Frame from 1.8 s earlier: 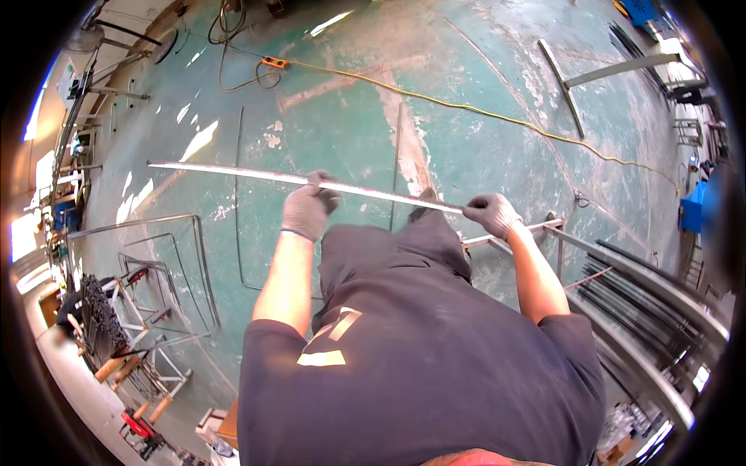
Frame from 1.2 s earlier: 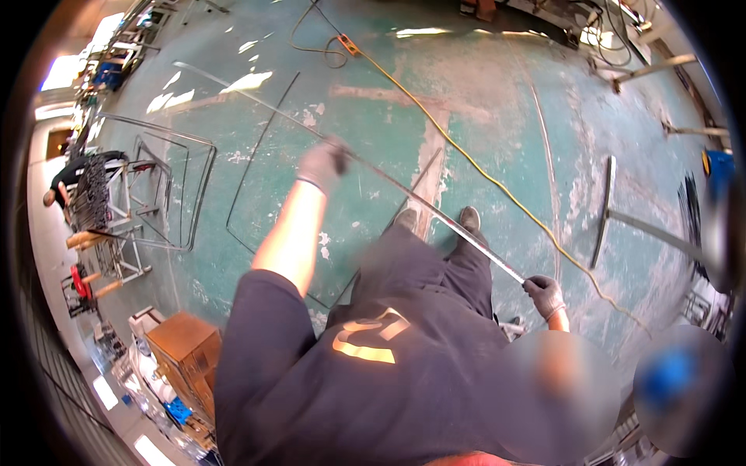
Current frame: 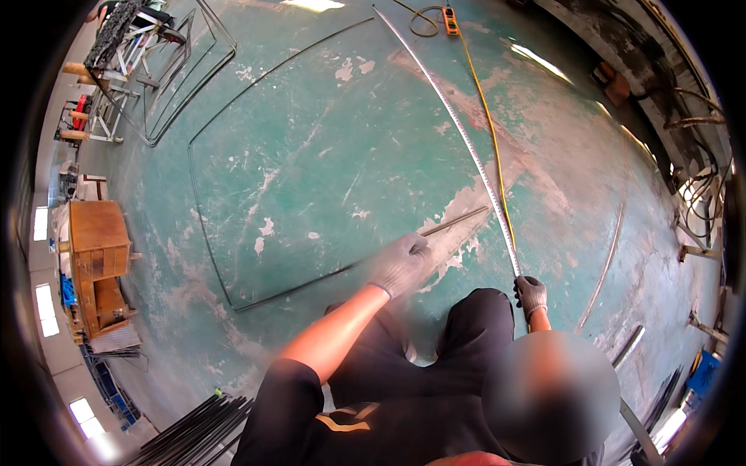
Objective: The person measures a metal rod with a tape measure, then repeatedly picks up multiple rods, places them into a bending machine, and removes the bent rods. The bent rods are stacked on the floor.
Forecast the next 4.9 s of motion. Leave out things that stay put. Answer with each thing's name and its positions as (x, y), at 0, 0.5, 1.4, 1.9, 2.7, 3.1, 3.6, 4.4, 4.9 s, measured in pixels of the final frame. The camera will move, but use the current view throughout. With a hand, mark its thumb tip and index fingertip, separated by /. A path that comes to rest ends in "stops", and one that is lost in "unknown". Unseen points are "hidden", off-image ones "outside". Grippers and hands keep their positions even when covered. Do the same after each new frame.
tape measure: (521, 283) (522, 287) (527, 294) (518, 294) (514, 295) (514, 296) (514, 295) (506, 251) (490, 215)
U-shaped bent metal rod: (203, 227) (203, 227) (203, 227) (203, 227) (203, 227) (203, 227) (203, 227) (203, 227) (229, 248)
left hand: (424, 250)/(423, 245) (431, 231)/(434, 230) (421, 226)/(424, 224) (415, 222)/(415, 220) (414, 222)/(413, 218) (414, 221)/(412, 218) (413, 220)/(413, 217) (408, 225)/(405, 222) (411, 242)/(410, 238)
right hand: (519, 278)/(516, 282) (514, 284)/(513, 285) (516, 293)/(517, 292) (517, 288)/(516, 292) (515, 288)/(515, 291) (515, 288)/(515, 291) (515, 288)/(514, 293) (498, 252)/(509, 244) (489, 220)/(489, 209)

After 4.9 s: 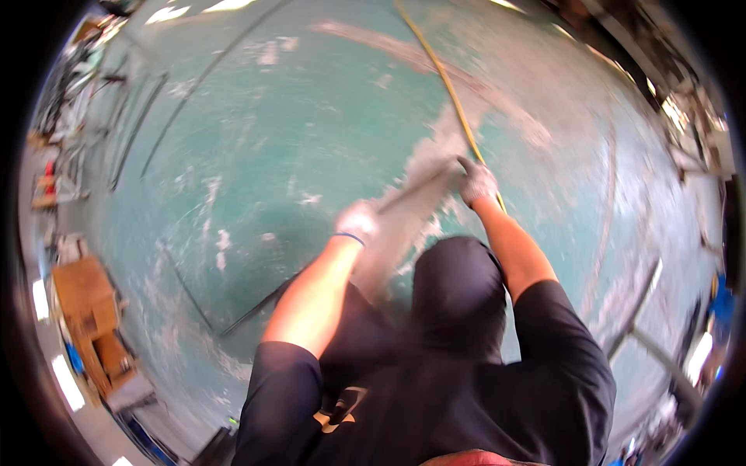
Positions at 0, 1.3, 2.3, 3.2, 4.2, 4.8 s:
U-shaped bent metal rod: (173, 266) (83, 249) (75, 157) (101, 89) hidden hidden

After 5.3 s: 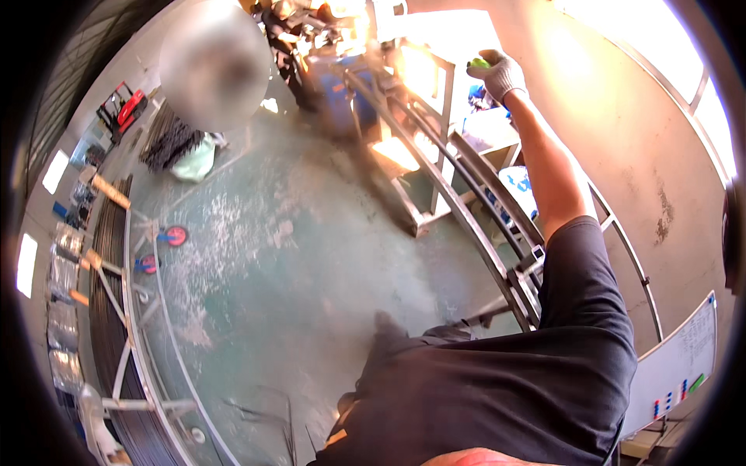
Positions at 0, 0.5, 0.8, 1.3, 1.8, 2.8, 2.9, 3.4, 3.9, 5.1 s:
left hand: (357, 393)/(356, 395) (320, 336)/(321, 339) (375, 381)/(376, 382) (418, 458)/(420, 456) outside outside unknown
right hand: (470, 72)/(480, 58) (447, 52)/(456, 51) (387, 69)/(390, 64) (290, 392)/(285, 390) (329, 454)/(327, 450) unknown

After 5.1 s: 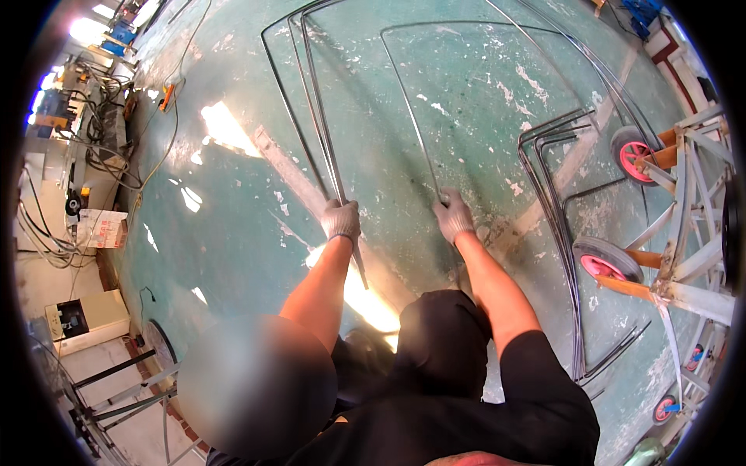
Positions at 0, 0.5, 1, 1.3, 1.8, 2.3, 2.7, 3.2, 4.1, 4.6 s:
bundle of bent metal rods: (321, 111) (322, 114) (333, 137) (333, 151) (338, 145) (349, 118) outside outside outside outside
U-shaped bent metal rod: (466, 22) (444, 1) (348, 147) (341, 165) hidden hidden hidden hidden hidden hidden
left hand: (352, 204)/(349, 206) (356, 208)/(352, 210) (360, 203)/(357, 206) (338, 234)/(331, 229) (296, 250)/(299, 246) (297, 269)/(299, 265) (288, 318)/(296, 311) (139, 212)/(167, 223) unknown
right hand: (437, 203)/(440, 200) (417, 197)/(421, 196) (377, 202)/(378, 196) (364, 226)/(370, 214) (342, 218)/(360, 199) (350, 211)/(362, 201) (338, 172)/(355, 166) (308, 47)/(321, 60) unknown

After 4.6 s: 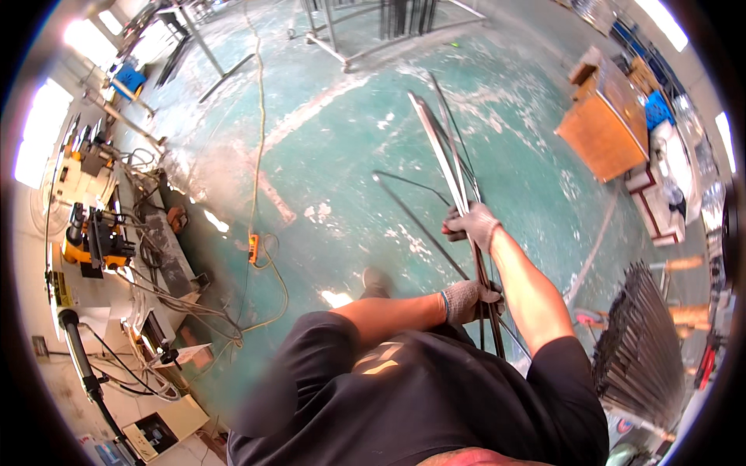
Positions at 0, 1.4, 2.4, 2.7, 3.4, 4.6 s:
bundle of bent metal rods: (443, 151) (240, 23) (274, 19) (300, 15) (291, 15) outside
left hand: (500, 294)/(500, 291) (217, 19)/(217, 19) (267, 17)/(269, 15) (269, 11)/(271, 10) (246, 23)/(245, 22) (222, 22)/(220, 25)
right hand: (448, 224)/(451, 213) (254, 31)/(259, 32) (277, 24)/(280, 26) (337, 22)/(337, 24) (342, 9)/(344, 12) outside/(235, 1)

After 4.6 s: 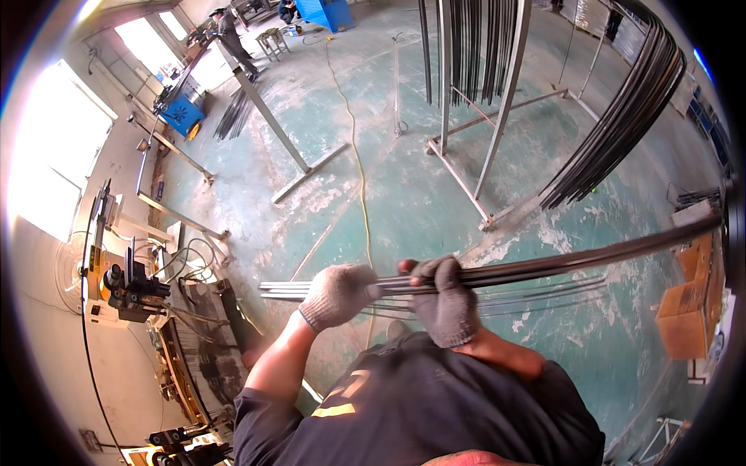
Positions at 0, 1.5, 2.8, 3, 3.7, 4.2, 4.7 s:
bundle of bent metal rods: (490, 276) (267, 173) (295, 51) (295, 42) (268, 29) (258, 25) (240, 34)
left hand: (378, 290)/(371, 285) (201, 296)/(198, 294) (294, 37)/(293, 39) (290, 33)/(288, 34) (257, 28)/(255, 28) (246, 27)/(246, 28) (225, 38)/(226, 38)
right hand: (454, 260)/(432, 277) (194, 253)/(200, 260) (309, 79)/(313, 84) (311, 60)/(313, 61) (295, 31)/(295, 34) (294, 17)/(294, 15) (274, 20)/(276, 19)

